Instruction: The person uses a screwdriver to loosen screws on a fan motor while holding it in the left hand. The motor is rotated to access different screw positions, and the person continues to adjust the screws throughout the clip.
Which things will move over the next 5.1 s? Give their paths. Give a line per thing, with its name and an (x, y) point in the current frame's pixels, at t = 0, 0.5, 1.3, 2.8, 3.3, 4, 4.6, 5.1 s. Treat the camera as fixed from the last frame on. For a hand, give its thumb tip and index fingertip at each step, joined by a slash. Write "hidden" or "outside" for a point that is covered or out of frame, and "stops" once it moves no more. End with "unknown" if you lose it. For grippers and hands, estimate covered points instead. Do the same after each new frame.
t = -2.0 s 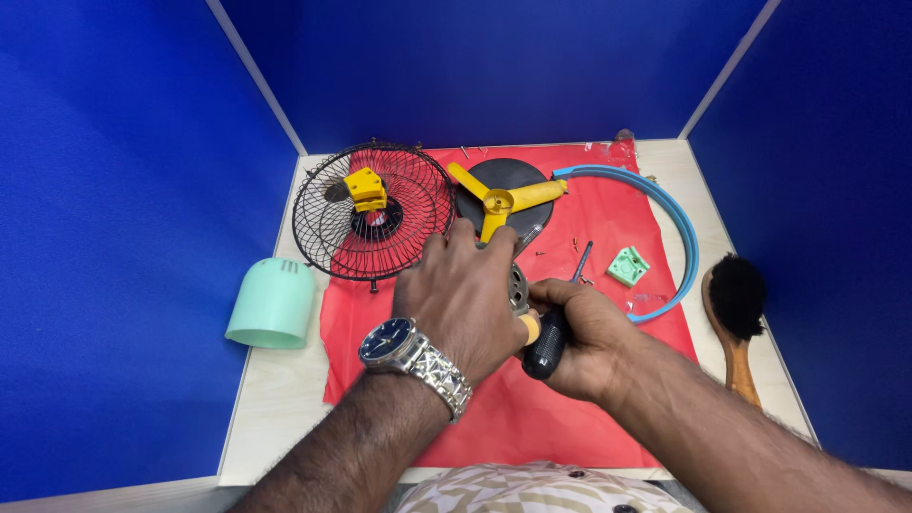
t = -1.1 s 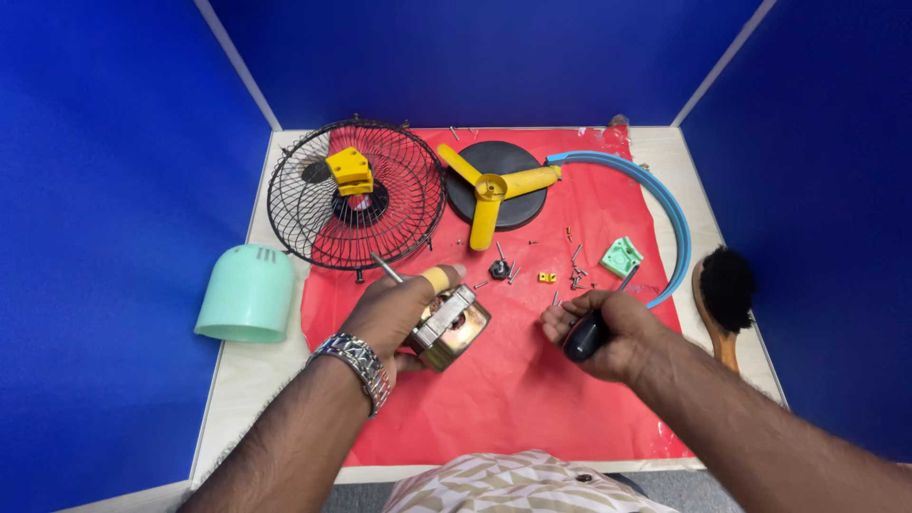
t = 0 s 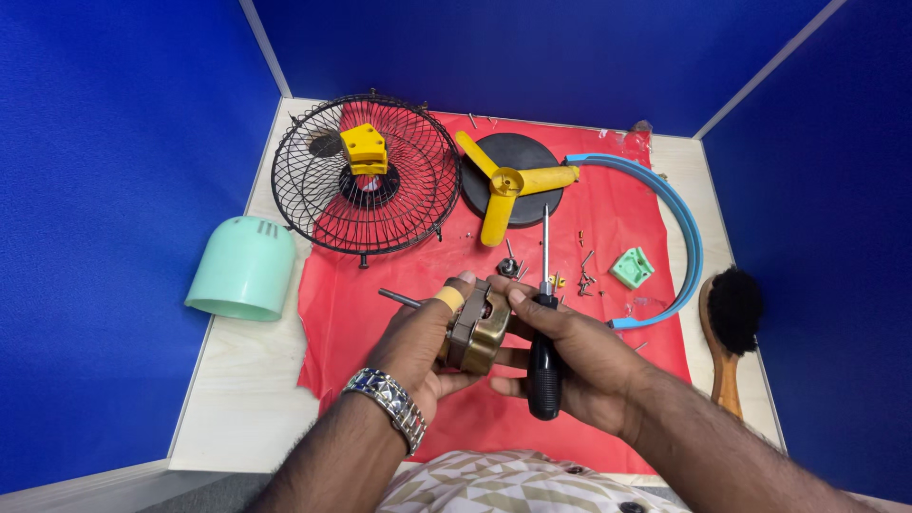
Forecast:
brass-colored metal fan motor: (475, 328) (487, 313) (510, 257) (430, 302) (437, 304) (437, 307) stops
black-handled screwdriver: (544, 325) (558, 319) (585, 293) (584, 338) (585, 340) (588, 342) (586, 330) (585, 328)
left hand: (462, 276)/(474, 300) (475, 266)/(470, 293) (498, 213)/(506, 220) (411, 243)/(438, 265) (419, 245)/(440, 269) (423, 244)/(443, 273) (425, 251)/(440, 282) (415, 252)/(442, 278)
right hand: (512, 284)/(484, 284) (506, 307)/(498, 286) (555, 222)/(513, 255) (584, 338)/(552, 318) (606, 324)/(575, 343) (588, 327)/(581, 373) (579, 355)/(573, 320) (584, 344)/(572, 320)

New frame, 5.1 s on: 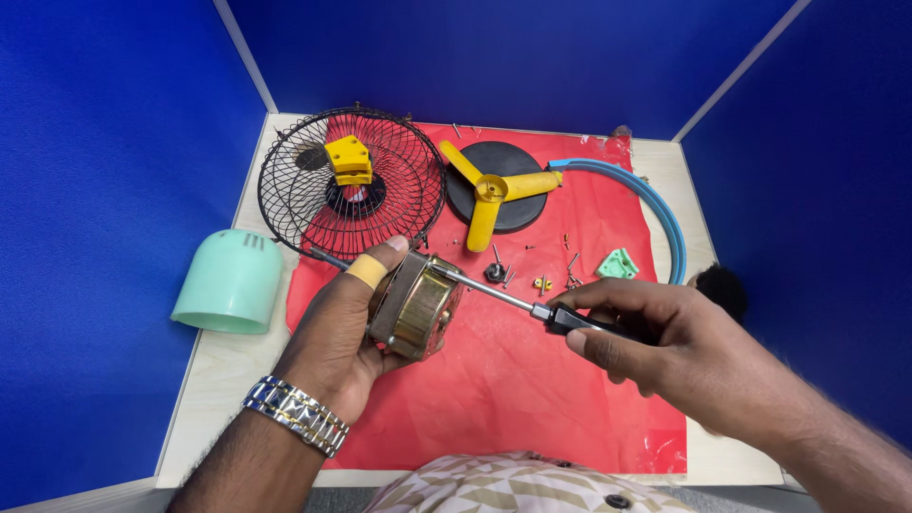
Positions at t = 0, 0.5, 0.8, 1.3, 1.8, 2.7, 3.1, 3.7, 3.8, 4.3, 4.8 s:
brass-colored metal fan motor: (413, 305) (408, 313) (405, 315) (402, 315) stops
black-handled screwdriver: (570, 322) (562, 316) (556, 321) (551, 322) (550, 321) (549, 315) (550, 316) (551, 313) (549, 315) stops
left hand: (396, 242)/(424, 270) (385, 242)/(412, 278) (384, 245)/(410, 277) (380, 248)/(412, 277) (377, 248)/(406, 278) (375, 250)/(401, 278) (374, 248)/(397, 280) stops
right hand: (569, 338)/(557, 314) (572, 337)/(559, 316) (573, 326)/(568, 342) (568, 325)/(559, 340) (577, 337)/(582, 349) (571, 348)/(576, 321) (570, 358)/(573, 326) (573, 354)/(573, 313) (574, 348)/(571, 321) (573, 351)/(565, 322) (569, 348)/(568, 329)

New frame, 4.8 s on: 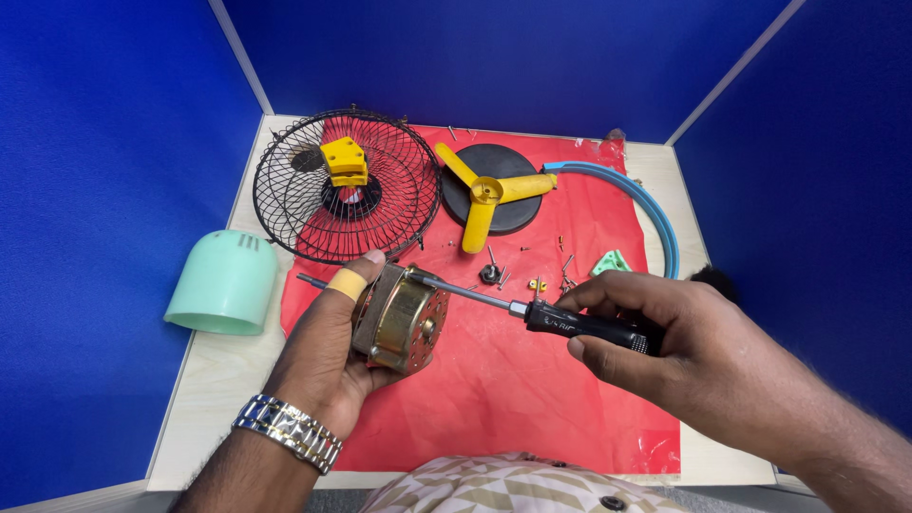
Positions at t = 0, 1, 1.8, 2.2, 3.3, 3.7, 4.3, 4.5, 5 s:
right hand: (572, 348)/(572, 329) (577, 335)/(575, 335) (580, 356)/(577, 318) (575, 342)/(565, 325) (573, 345)/(573, 334) (580, 339)/(581, 349) (578, 346)/(579, 341) (563, 351)/(570, 313) (568, 350)/(572, 324)

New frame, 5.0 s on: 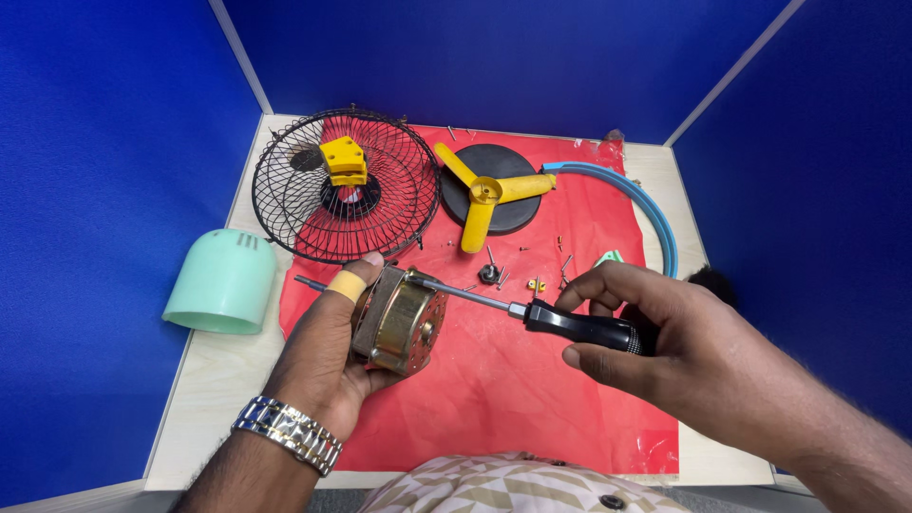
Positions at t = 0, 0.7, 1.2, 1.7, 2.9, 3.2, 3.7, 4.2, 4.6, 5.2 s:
right hand: (568, 350)/(571, 324) (571, 353)/(568, 313) (578, 355)/(575, 327) (568, 353)/(568, 327) (579, 337)/(579, 345) (569, 356)/(571, 328) (567, 343)/(571, 333) (565, 331)/(560, 354) (586, 335)/(590, 355) (581, 326)/(594, 361)

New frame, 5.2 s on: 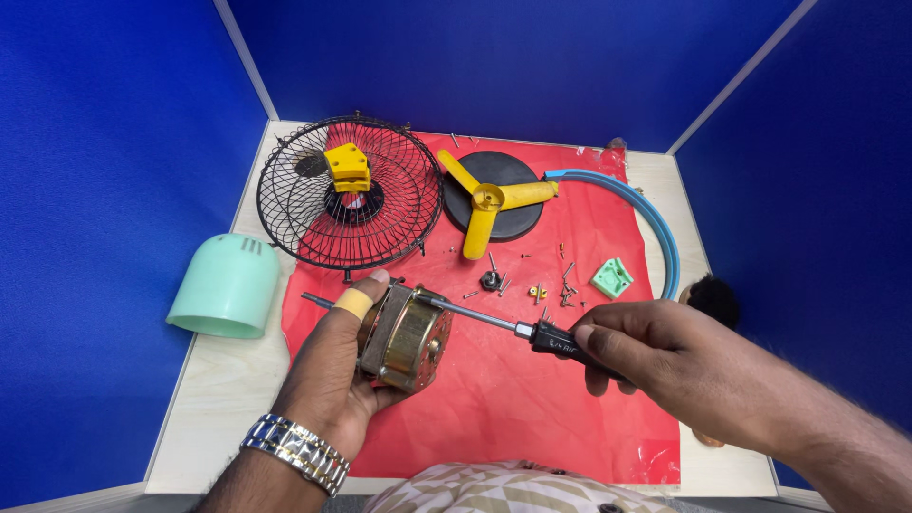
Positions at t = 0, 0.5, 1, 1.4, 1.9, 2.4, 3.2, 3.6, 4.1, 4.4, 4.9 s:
right hand: (579, 337)/(592, 372) (586, 342)/(593, 366) (581, 342)/(584, 356) (563, 360)/(563, 324) (570, 370)/(568, 335) (567, 373)/(572, 341) (570, 347)/(582, 367) (577, 348)/(585, 358) (576, 342)/(578, 348) (568, 360)/(563, 337) (565, 364)/(569, 337)

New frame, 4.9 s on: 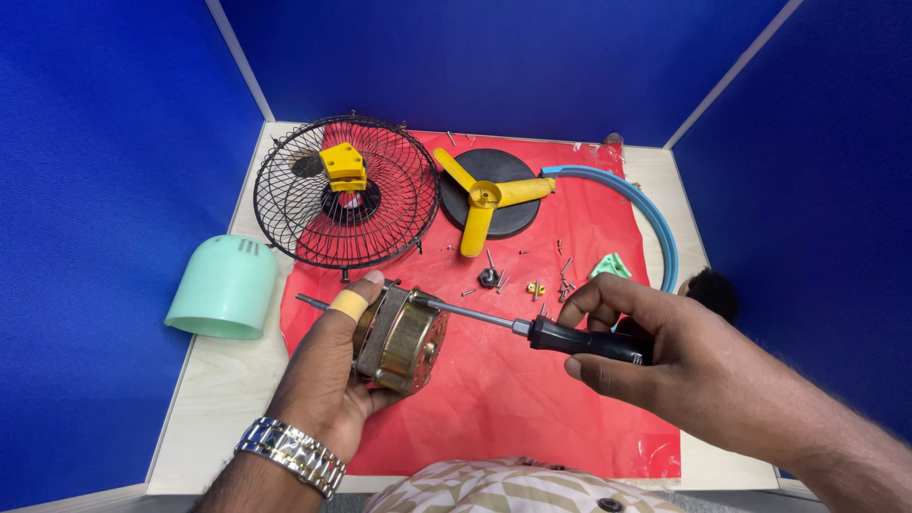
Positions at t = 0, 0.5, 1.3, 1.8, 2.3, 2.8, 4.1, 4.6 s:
brass-colored metal fan motor: (399, 339) (397, 339) (395, 340) (396, 340) (400, 341) (415, 354) (403, 370) (400, 360)
black-handled screwdriver: (550, 335) (548, 333) (544, 336) (547, 333) (553, 332) (551, 298) (519, 303) (517, 304)
left hand: (371, 275)/(389, 299) (367, 274)/(388, 298) (364, 274)/(384, 297) (369, 277)/(385, 300) (372, 278)/(390, 300) (374, 289)/(409, 312) (358, 306)/(397, 325) (356, 299)/(398, 321)
right hand: (562, 361)/(566, 334) (570, 365)/(573, 343) (564, 342)/(559, 353) (577, 351)/(565, 333) (581, 356)/(579, 340) (613, 303)/(627, 248) (606, 290)/(614, 283) (577, 323)/(569, 274)

